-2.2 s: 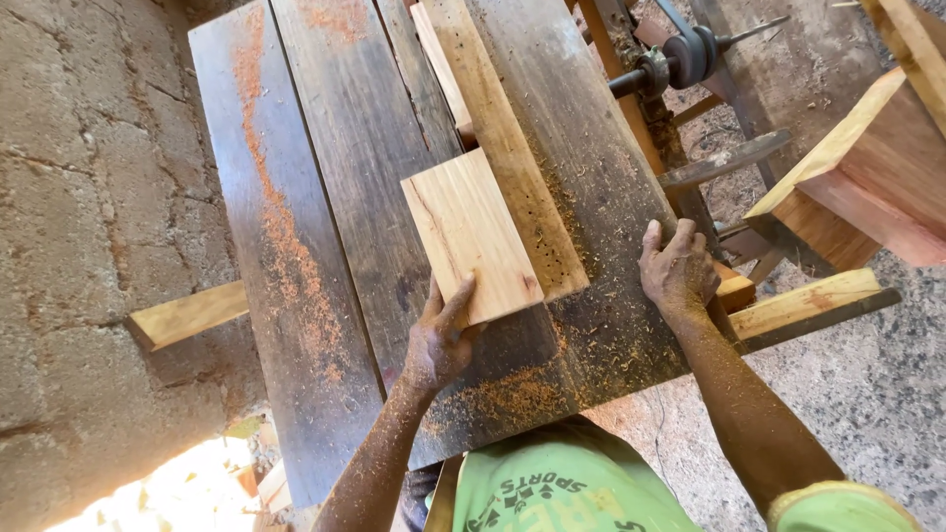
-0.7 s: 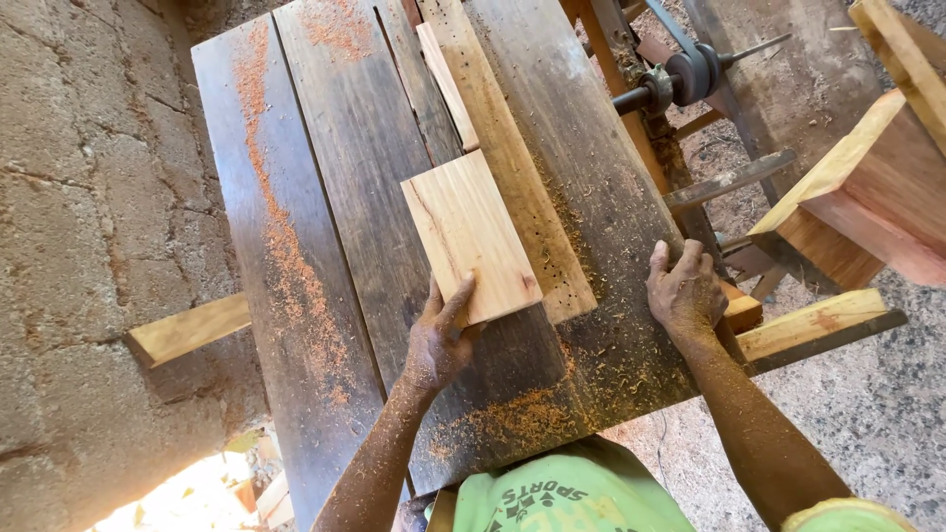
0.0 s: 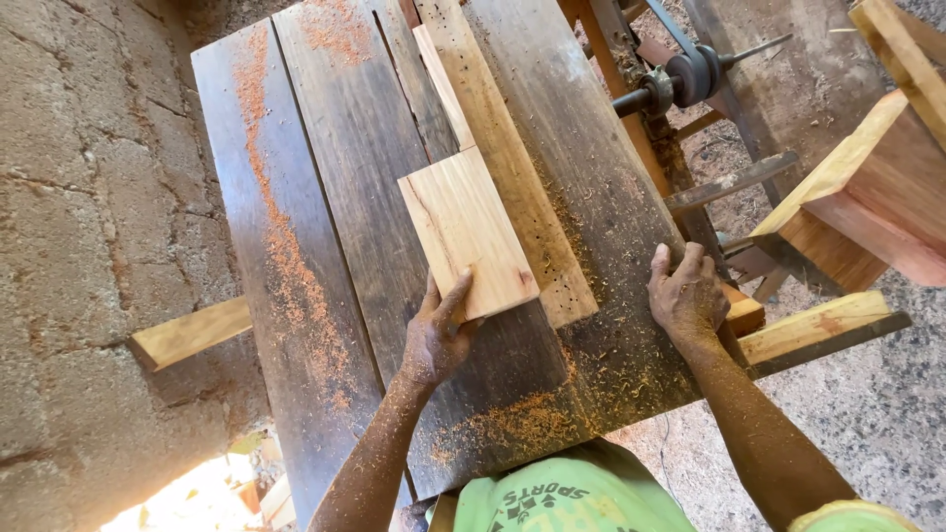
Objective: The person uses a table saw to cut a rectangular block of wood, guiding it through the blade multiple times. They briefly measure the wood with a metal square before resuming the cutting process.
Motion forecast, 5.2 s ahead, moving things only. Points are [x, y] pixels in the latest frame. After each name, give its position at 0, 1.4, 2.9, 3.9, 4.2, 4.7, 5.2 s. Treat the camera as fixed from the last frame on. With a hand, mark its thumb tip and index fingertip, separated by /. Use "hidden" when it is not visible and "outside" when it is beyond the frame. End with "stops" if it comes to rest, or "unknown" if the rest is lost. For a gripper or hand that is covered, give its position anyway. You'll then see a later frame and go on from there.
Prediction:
rectangular pale wood block: [467, 236] [458, 216] [452, 196] [448, 180] [446, 175] [444, 166] [440, 159]
thin pale wood strip: [442, 86] [439, 80] [424, 51] [422, 38] [419, 33] [419, 26] [417, 25]
left hand: [474, 324]/[468, 271] [468, 303]/[461, 250] [466, 280]/[456, 228] [461, 262]/[450, 208] [460, 258]/[448, 202] [460, 246]/[445, 194] [456, 236]/[441, 184]

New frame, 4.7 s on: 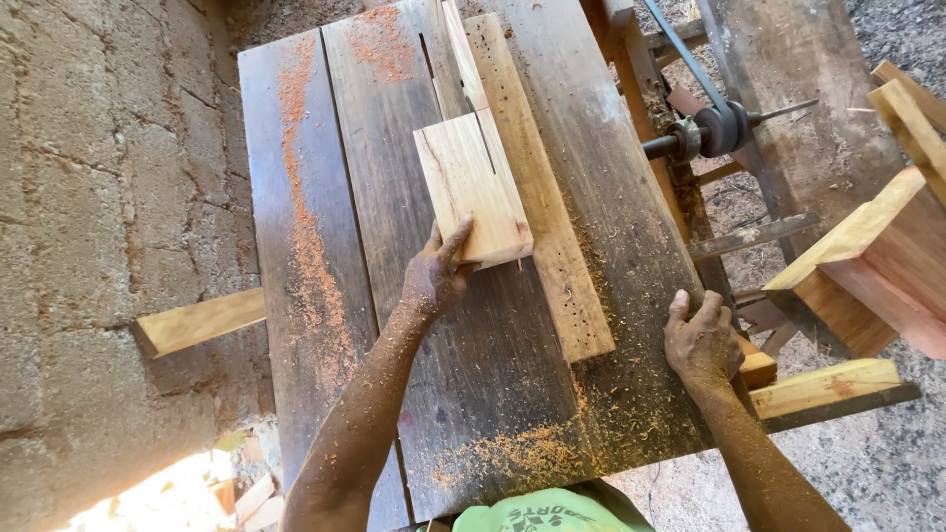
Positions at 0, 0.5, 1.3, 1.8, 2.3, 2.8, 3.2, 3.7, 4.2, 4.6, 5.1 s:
rectangular pale wood block: [471, 189] [469, 182] [460, 160] [456, 144] [452, 134] [441, 105] [424, 119] [397, 144] [408, 287] [458, 338] [508, 333]
thin pale wood strip: [464, 53] [462, 52] [466, 55] [463, 52] [461, 46] [459, 34] [446, 15] [446, 15] [446, 15] hidden hidden
thin wood strip with reddish end: hidden hidden [498, 149] [496, 133] [492, 123] [489, 113] stops
left hand: [477, 268]/[469, 217] [475, 258]/[467, 206] [472, 232]/[465, 180] [469, 216]/[461, 166] [467, 205]/[458, 155] [447, 177]/[443, 127] [417, 180]/[412, 148] [435, 184]/[367, 143] [452, 359]/[396, 310] [478, 421]/[443, 359] [516, 416]/[503, 358]
right hand: [679, 298]/[708, 297] [679, 298]/[706, 298] [680, 295]/[710, 293] [685, 291]/[713, 291] [683, 293]/[712, 294] [681, 291]/[711, 292] [681, 289]/[708, 292] [680, 286]/[709, 287] [676, 278]/[704, 282] [678, 283]/[704, 286] [678, 275]/[705, 279]

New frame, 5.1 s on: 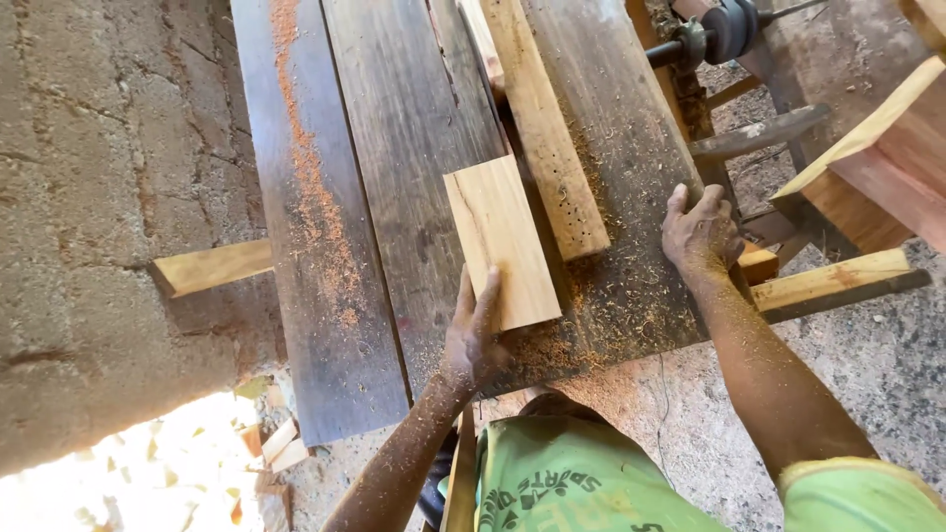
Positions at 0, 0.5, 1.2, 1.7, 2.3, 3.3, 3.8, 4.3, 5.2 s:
rectangular pale wood block: [501, 244] [520, 225] [524, 230] [523, 223] [522, 227] [527, 220] [527, 211] [517, 232] [528, 248]
left hand: [514, 331]/[495, 264] [536, 317]/[515, 257] [542, 318]/[523, 259] [539, 315]/[516, 259] [530, 325]/[517, 254] [552, 311]/[517, 248] [519, 310]/[499, 262] [505, 327]/[487, 286] [526, 331]/[500, 303]
right hand: [681, 188]/[710, 194] [684, 188]/[712, 195] [685, 187]/[713, 194] [685, 179]/[712, 188] [682, 172]/[722, 164] [684, 169]/[715, 171] [691, 163]/[722, 166] [567, 303]/[571, 288] [565, 324]/[572, 302]

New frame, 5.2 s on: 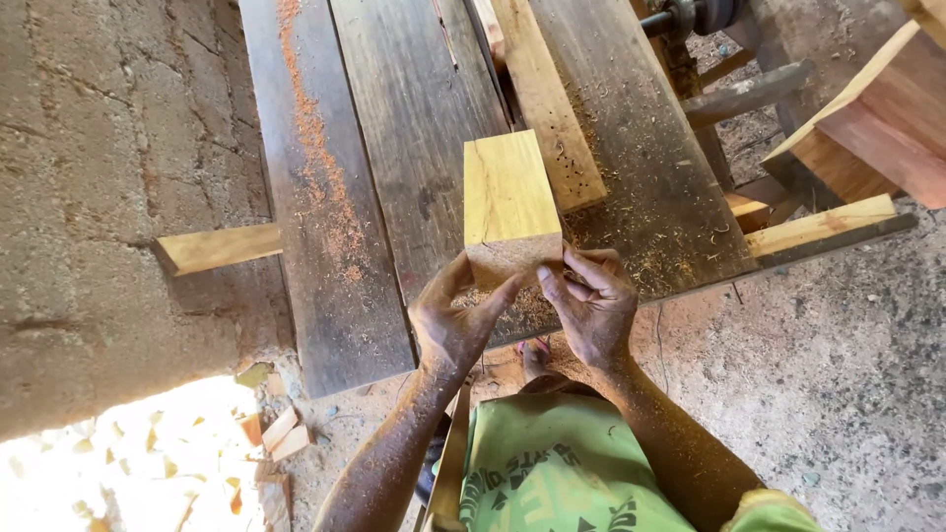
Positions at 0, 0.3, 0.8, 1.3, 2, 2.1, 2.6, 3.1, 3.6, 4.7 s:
rectangular pale wood block: [511, 199] [511, 202] [510, 200] [512, 197] [511, 225] [512, 228] [511, 217] [518, 212] [511, 201] [507, 188]
left hand: [511, 277]/[486, 252] [519, 271]/[478, 267] [518, 269]/[481, 268] [512, 268]/[482, 262] [518, 319]/[501, 269] [524, 312]/[508, 265] [533, 302]/[516, 245] [530, 298]/[511, 247] [511, 288]/[505, 235] [510, 267]/[509, 224]
right hand: [551, 277]/[557, 256] [548, 263]/[556, 257] [546, 259]/[565, 255] [551, 259]/[565, 251] [556, 306]/[568, 288] [553, 308]/[566, 292] [551, 303]/[562, 283] [677, 151]/[700, 140] [657, 150]/[678, 165] [658, 151]/[682, 168]

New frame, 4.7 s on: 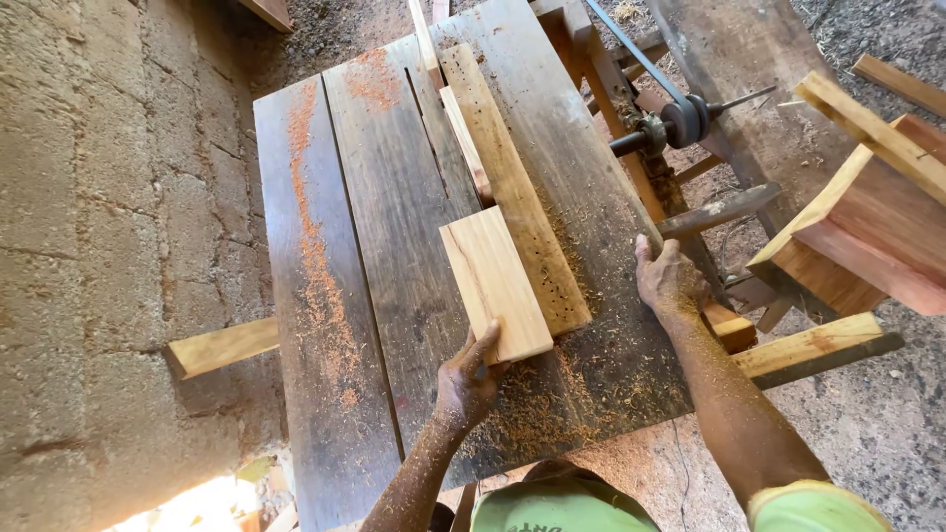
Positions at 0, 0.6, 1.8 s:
rectangular pale wood block: [495, 285] [494, 278] [487, 260]
left hand: [500, 361]/[498, 322] [493, 357]/[495, 315] [487, 335]/[487, 294]

